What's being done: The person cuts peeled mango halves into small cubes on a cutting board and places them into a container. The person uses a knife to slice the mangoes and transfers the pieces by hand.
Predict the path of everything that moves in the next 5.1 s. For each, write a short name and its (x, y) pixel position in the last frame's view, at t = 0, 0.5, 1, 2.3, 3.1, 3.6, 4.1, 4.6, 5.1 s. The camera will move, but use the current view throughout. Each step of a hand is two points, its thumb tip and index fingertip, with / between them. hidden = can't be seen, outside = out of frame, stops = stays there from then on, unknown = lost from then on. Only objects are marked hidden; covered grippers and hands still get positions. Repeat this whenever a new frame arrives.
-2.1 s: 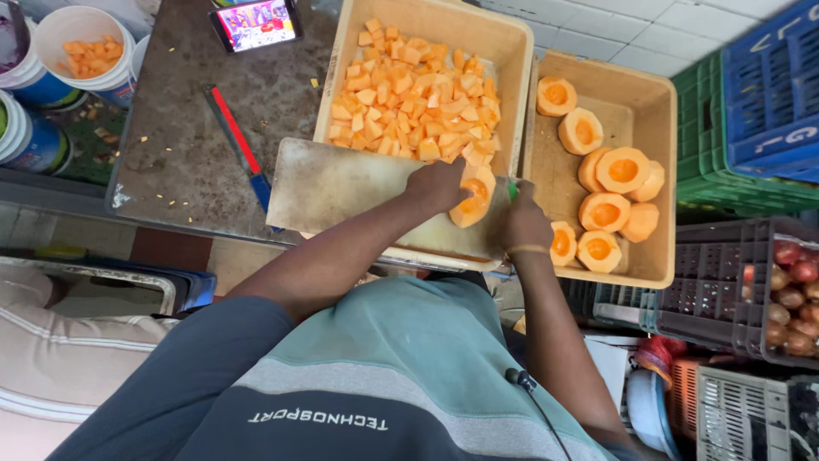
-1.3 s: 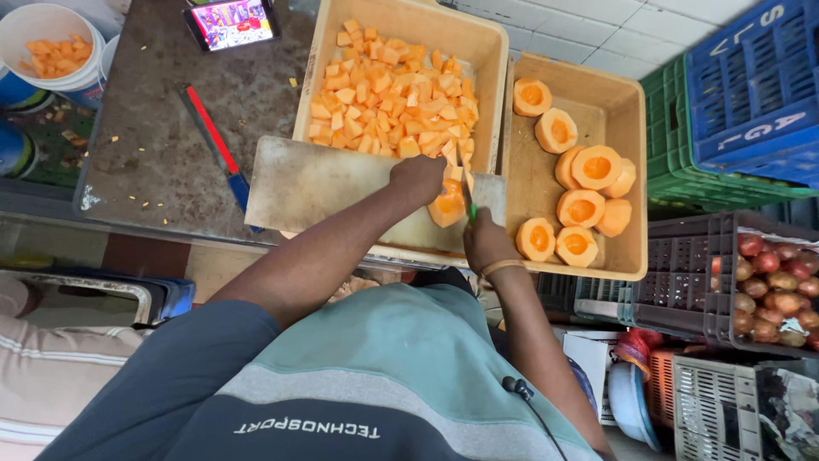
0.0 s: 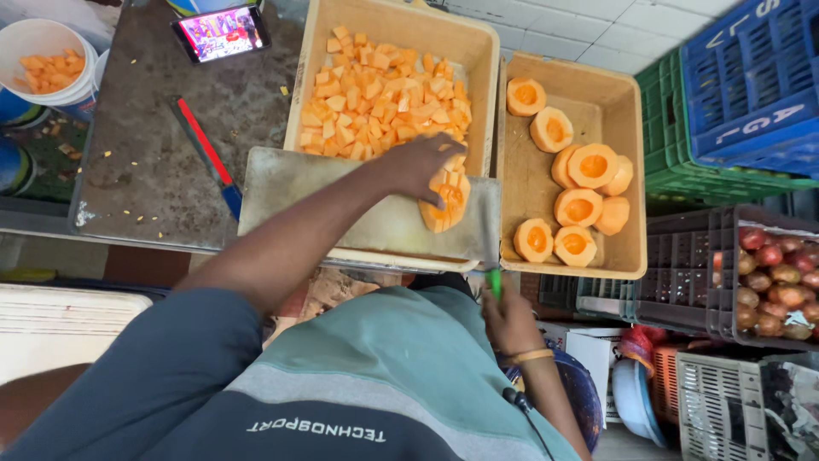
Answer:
green-handled knife: (491, 256) (438, 225) (428, 186) (415, 205) (422, 209) (467, 125) (609, 137) (585, 112) (452, 165)
peeled mango piece: (445, 200) (419, 195) (408, 182) (430, 192) (410, 192) hidden hidden hidden hidden
peeled mango half: (592, 166) (592, 166) (592, 166) (592, 166) (592, 166) (592, 166) (601, 153) (553, 134) (406, 165)
left hand: (440, 206)/(467, 150) (395, 203)/(410, 170) (385, 187)/(387, 166) (395, 186)/(390, 180) (375, 184)/(371, 159) (420, 158)/(420, 131) (435, 183)/(438, 173) (431, 185)/(428, 174) (392, 176)/(372, 153)
right hand: (484, 293)/(486, 281) (433, 250)/(440, 241) (432, 229)/(443, 212) (421, 234)/(426, 222) (435, 218)/(447, 206) (485, 149)/(492, 151) (605, 159)/(630, 156) (563, 142)/(572, 139) (454, 202)/(448, 208)

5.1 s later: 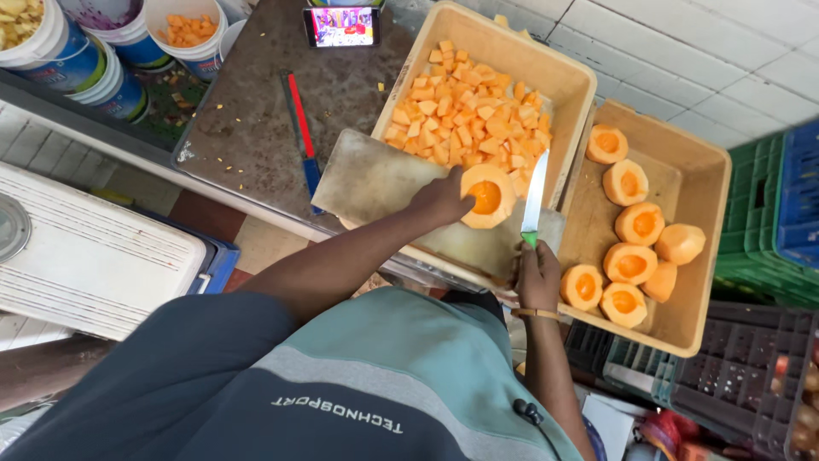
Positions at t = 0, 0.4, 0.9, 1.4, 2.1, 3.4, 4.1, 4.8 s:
green-handled knife: (534, 207) (496, 238) (496, 240) (496, 238) (462, 216) (502, 278) (458, 222) (433, 211)
peeled mango half: (486, 196) (486, 215) (497, 221) (459, 204) (457, 202) (460, 198) (461, 201) (448, 195)
left hand: (472, 202)/(457, 177) (473, 217)/(467, 188) (481, 217)/(474, 190) (458, 205)/(452, 183) (454, 195)/(446, 176) (435, 206)/(481, 168) (438, 224)/(441, 186) (412, 199)/(411, 184)
right hand: (525, 244)/(518, 247) (492, 276)/(501, 266) (494, 282)/(503, 276) (487, 269)/(499, 265) (451, 251)/(466, 243) (501, 330)/(505, 324) (462, 254)/(469, 246) (442, 247)/(449, 240)

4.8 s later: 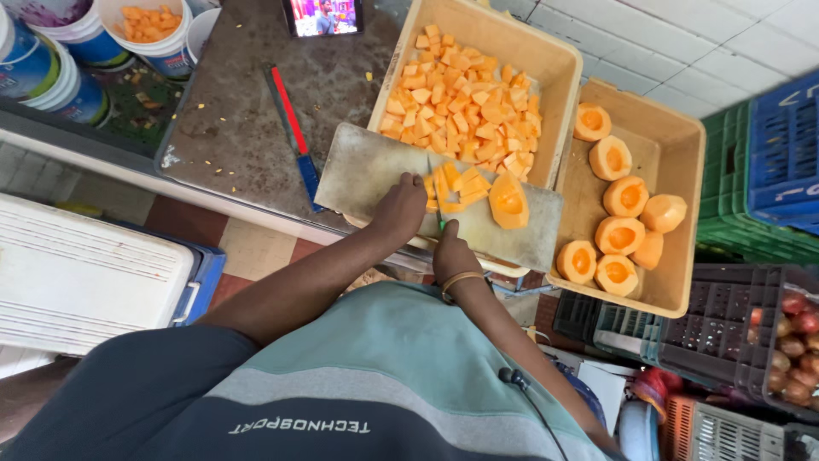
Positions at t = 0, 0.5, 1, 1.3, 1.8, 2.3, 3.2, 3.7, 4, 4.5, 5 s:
green-handled knife: (436, 205) (446, 205) (484, 215) (548, 200) (539, 203) (516, 236) (504, 228) (486, 220) (508, 270) (548, 280) (499, 232)
peeled mango half: (452, 188) (456, 190) (466, 189) (520, 208) (505, 230) (500, 209) (499, 203) (497, 200) (504, 203) (512, 222) (505, 219)
left hand: (416, 195)/(412, 180) (420, 202)/(415, 188) (463, 226)/(460, 168) (501, 161)/(512, 113) (493, 228)/(482, 207) (492, 208)/(480, 196) (486, 200)/(475, 191) (483, 198)/(472, 187) (481, 195)/(483, 165) (482, 228)/(516, 203) (482, 232)/(475, 200)
right hand: (448, 241)/(454, 233) (448, 244)/(458, 228) (480, 253)/(487, 245) (535, 243)/(542, 235) (535, 235)/(547, 225) (513, 274)/(526, 261) (501, 270)/(510, 261) (487, 253)/(492, 241) (511, 316)/(518, 304) (533, 318)/(536, 317) (497, 269)/(505, 258)

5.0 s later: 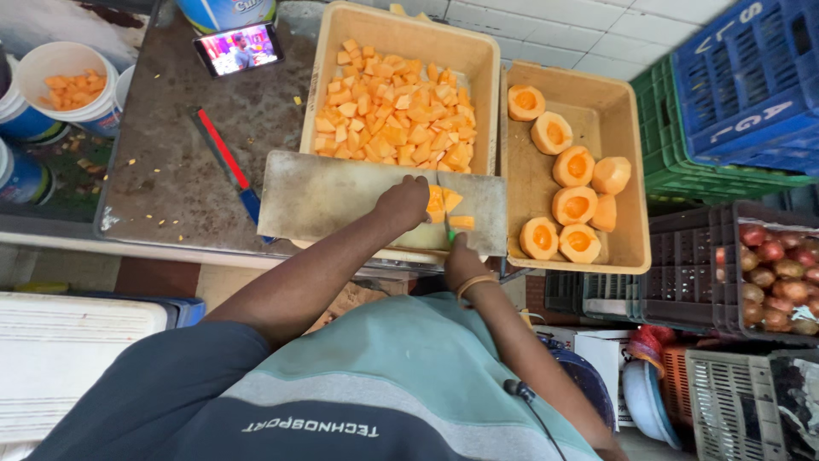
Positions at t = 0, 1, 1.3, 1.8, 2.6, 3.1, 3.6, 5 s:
green-handled knife: (447, 218) (440, 237) (440, 204) (437, 160) (579, 235) (622, 240) (626, 216) (429, 202)
peeled mango half: (443, 205) (424, 198) (422, 188) hidden hidden hidden hidden hidden
peeled mango half: (575, 206) (575, 206) (575, 206) (575, 206) (575, 206) (586, 201) (567, 174) (392, 184)
left hand: (427, 222)/(414, 191) (385, 202)/(380, 187) (387, 195)/(384, 195) (370, 232)/(370, 227) (542, 227)/(542, 224) (582, 200)/(570, 180) (560, 172)/(555, 169) (388, 183)/(370, 169)
right hand: (452, 254)/(458, 241) (460, 266)/(466, 249) (455, 212)/(459, 198) (449, 189)/(458, 189) (564, 265)/(556, 267) (606, 267)/(603, 265) (611, 244)/(604, 250) (443, 240)/(447, 229)

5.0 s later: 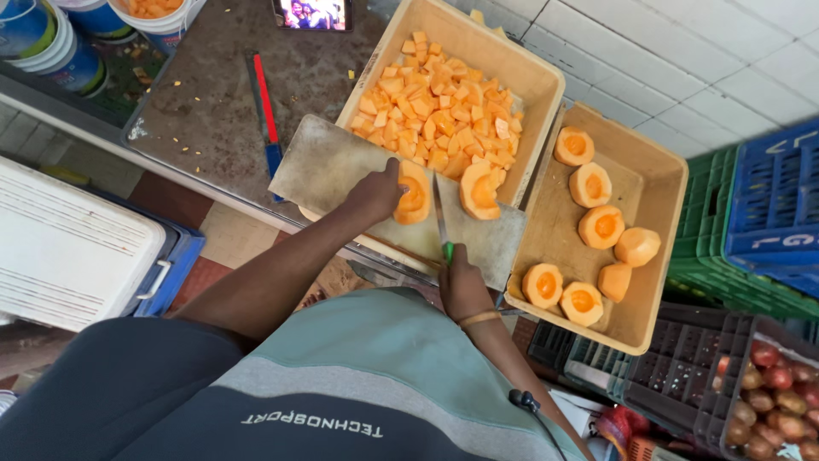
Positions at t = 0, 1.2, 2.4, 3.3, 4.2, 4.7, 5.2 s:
green-handled knife: (442, 223) (404, 214) (426, 188) (448, 221) (551, 222) (488, 222) (448, 217)
peeled mango half: (411, 193) (403, 184) (407, 192) (417, 188) (443, 223) (440, 210) (442, 197)
left hand: (407, 190)/(393, 171) (377, 179)/(375, 147) (390, 200)/(386, 177) (408, 224)/(409, 165) (446, 210)/(463, 200) (435, 208)/(415, 196) (434, 196)/(420, 187)
right hand: (443, 266)/(452, 256) (417, 253)/(424, 243) (422, 243)/(432, 231) (435, 258)/(438, 257) (532, 256)/(533, 256) (491, 263)/(495, 249) (451, 255)/(455, 249)

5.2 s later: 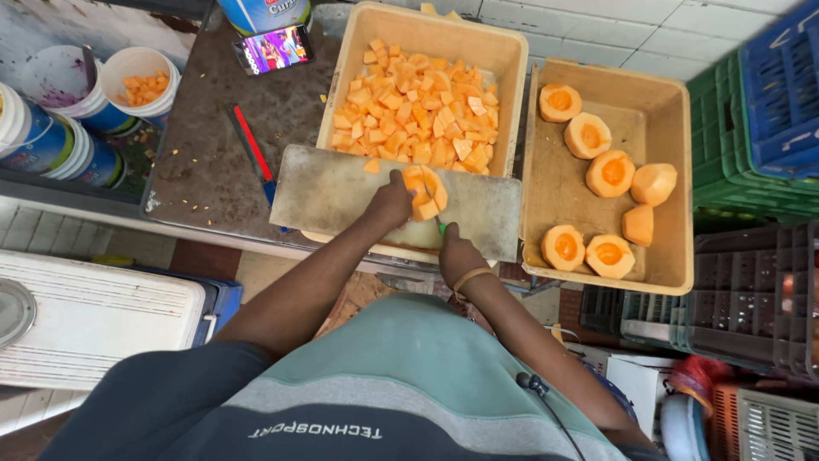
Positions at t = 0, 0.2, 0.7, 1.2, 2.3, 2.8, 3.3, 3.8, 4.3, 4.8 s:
green-handled knife: (435, 210) (434, 214) (422, 223) (476, 226) (426, 228) (452, 203) (540, 158) (587, 147) (588, 142) (613, 169)
peeled mango half: (425, 192) (423, 199) (421, 196) (431, 203) (431, 199) (438, 180) hidden hidden hidden hidden
peeled mango half: (610, 173) (610, 173) (610, 173) (610, 173) (610, 173) (610, 173) (610, 173) (604, 172) (598, 170) (571, 187)
left hand: (417, 193)/(402, 188) (413, 199)/(398, 191) (406, 204)/(389, 171) (412, 220)/(435, 182) (402, 213)/(397, 202) (426, 198)/(406, 161) (483, 163)/(468, 126) (555, 223)/(557, 214) (466, 222)/(465, 214) (450, 217)/(451, 211)
right hand: (447, 246)/(450, 238) (445, 245)/(451, 238) (441, 257)/(446, 248) (473, 263)/(482, 253) (438, 254)/(441, 248) (456, 212)/(468, 195) (550, 184)/(556, 188) (577, 187)/(600, 174) (573, 186)/(596, 177) (569, 186)/(589, 196)

